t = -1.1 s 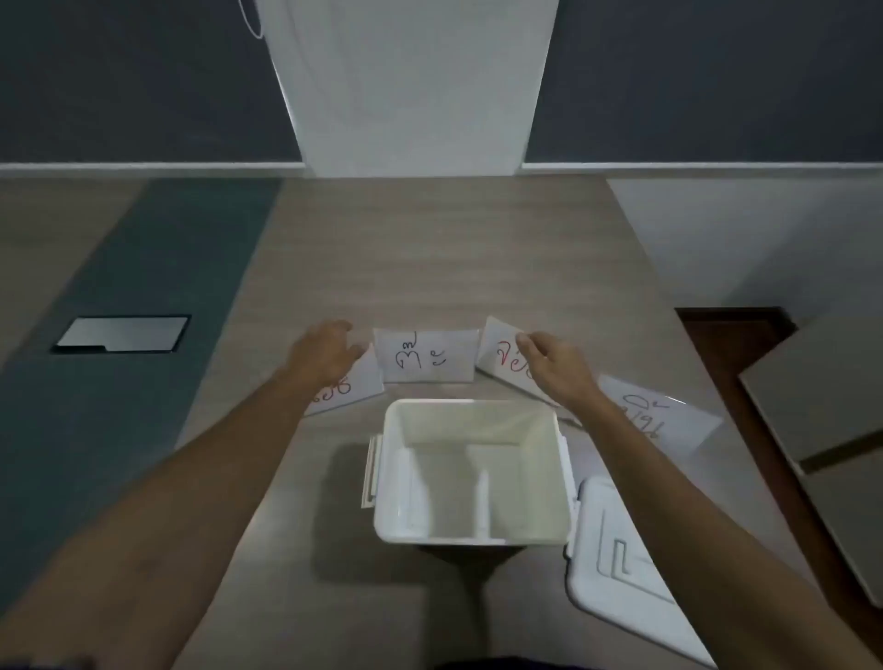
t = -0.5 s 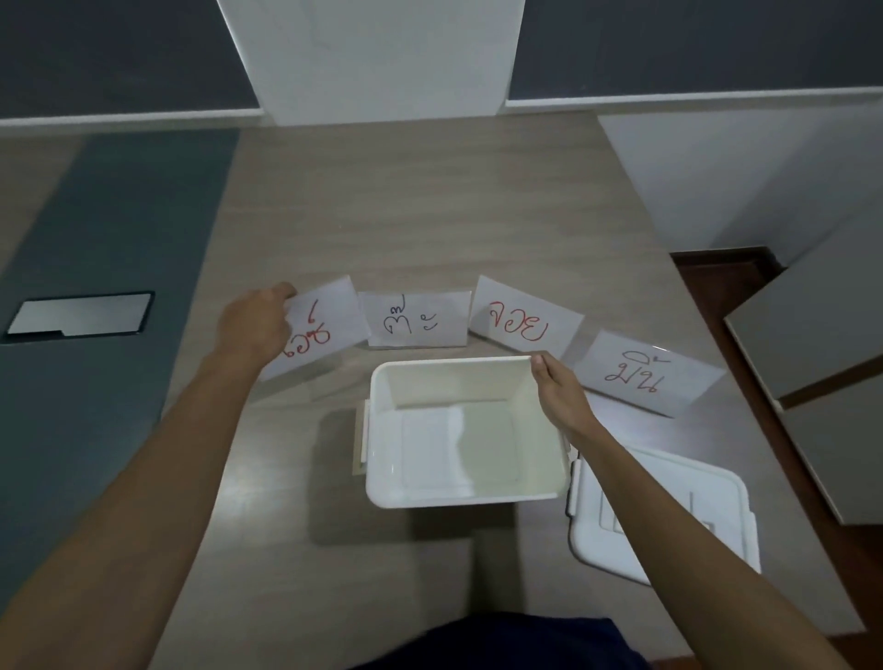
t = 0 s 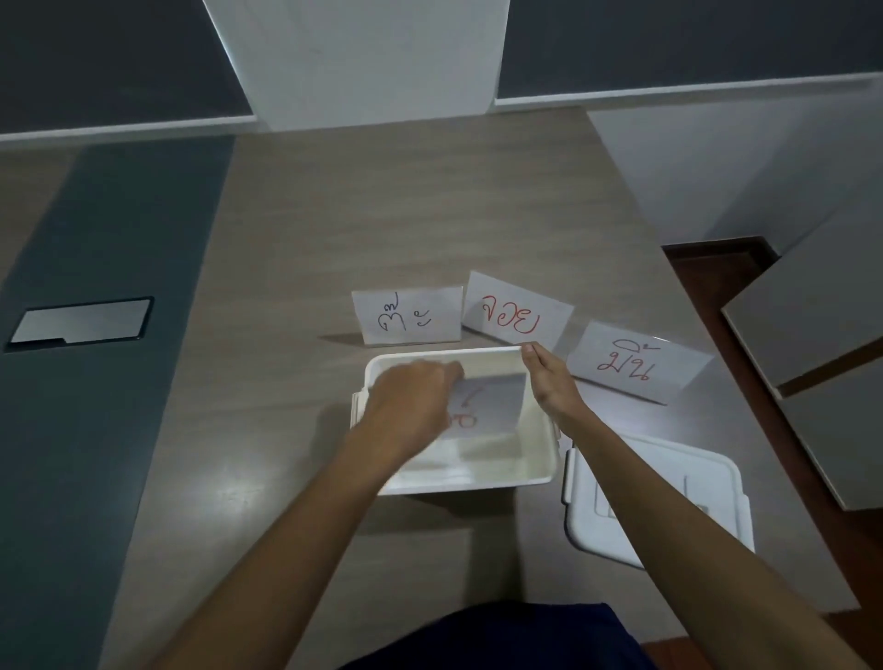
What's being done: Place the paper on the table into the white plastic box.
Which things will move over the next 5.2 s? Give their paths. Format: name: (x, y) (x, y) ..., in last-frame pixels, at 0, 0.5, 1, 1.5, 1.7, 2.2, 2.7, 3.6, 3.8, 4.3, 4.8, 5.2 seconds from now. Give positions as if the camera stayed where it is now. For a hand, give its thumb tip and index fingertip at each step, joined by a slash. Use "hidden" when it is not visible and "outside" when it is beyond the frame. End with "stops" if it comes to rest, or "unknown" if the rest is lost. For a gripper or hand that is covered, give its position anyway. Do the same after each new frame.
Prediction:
white paper card with red writing: (466, 407) (455, 478) (455, 478) (455, 478) hidden hidden hidden hidden hidden hidden hidden hidden
white paper card with dark writing: (408, 315) (408, 315) (413, 318) (470, 394) (469, 472) (452, 469) (452, 469) hidden hidden hidden hidden hidden
white paper card with red writing: (515, 314) (515, 314) (515, 314) (515, 314) (515, 314) (510, 312) (499, 274) (477, 426) (477, 426) (477, 426) hidden hidden
white paper card with red and blue writing: (636, 362) (636, 362) (636, 362) (636, 362) (636, 362) (636, 362) (636, 362) (636, 362) (641, 361) (541, 273) (476, 421) hidden
white plastic box: (459, 421) (458, 421) (456, 424) (459, 420) (458, 419) (458, 418) (461, 411) (481, 382) (487, 379) (490, 380) (492, 383) (485, 401)
left hand: (435, 399)/(453, 376) (466, 394)/(454, 411) (399, 291)/(406, 290) (427, 385)/(448, 373) (464, 454)/(457, 458) (391, 395)/(382, 362) (367, 395)/(369, 367) (388, 362)/(393, 337) (400, 357)/(404, 332) (401, 355)/(404, 332) (403, 355)/(408, 333) (468, 337)/(457, 310)
right hand: (526, 346)/(515, 362) (526, 346)/(518, 368) (524, 346)/(517, 367) (525, 344)/(517, 364) (526, 346)/(520, 368) (506, 294)/(517, 270) (521, 266)/(517, 255) (552, 335)/(550, 320) (633, 359)/(647, 328) (575, 272)/(576, 254) (479, 391)/(501, 435) (647, 388)/(647, 385)

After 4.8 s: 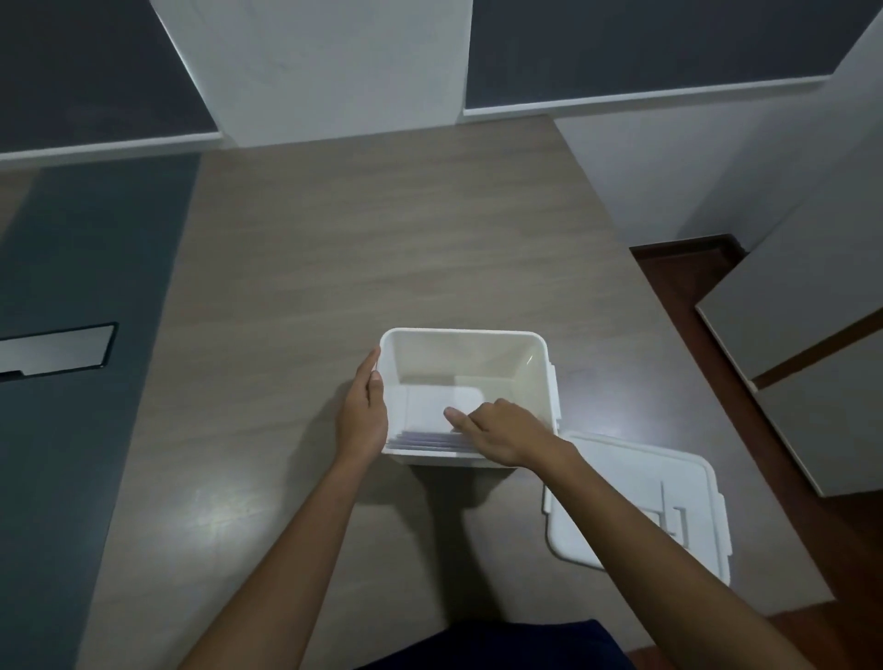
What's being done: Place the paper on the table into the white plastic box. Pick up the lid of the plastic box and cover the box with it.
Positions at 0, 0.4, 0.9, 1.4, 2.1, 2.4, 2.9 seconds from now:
white plastic box: (466, 397) (458, 416) stops
white plastic lid with handle: (637, 508) (637, 508) (686, 537) (710, 510) (476, 380) (459, 385) (423, 369)
left hand: (374, 374)/(378, 351) (437, 354)/(426, 326) (651, 458)/(635, 424) (674, 464)/(646, 443) (427, 367)/(383, 345) (411, 379)/(379, 375) (370, 370)/(346, 382)
right hand: (450, 407)/(476, 450) (618, 396)/(618, 392) (715, 536)/(759, 529) (785, 532)/(837, 546) (525, 371)/(564, 355) (506, 370)/(545, 340) (463, 346)/(501, 358)

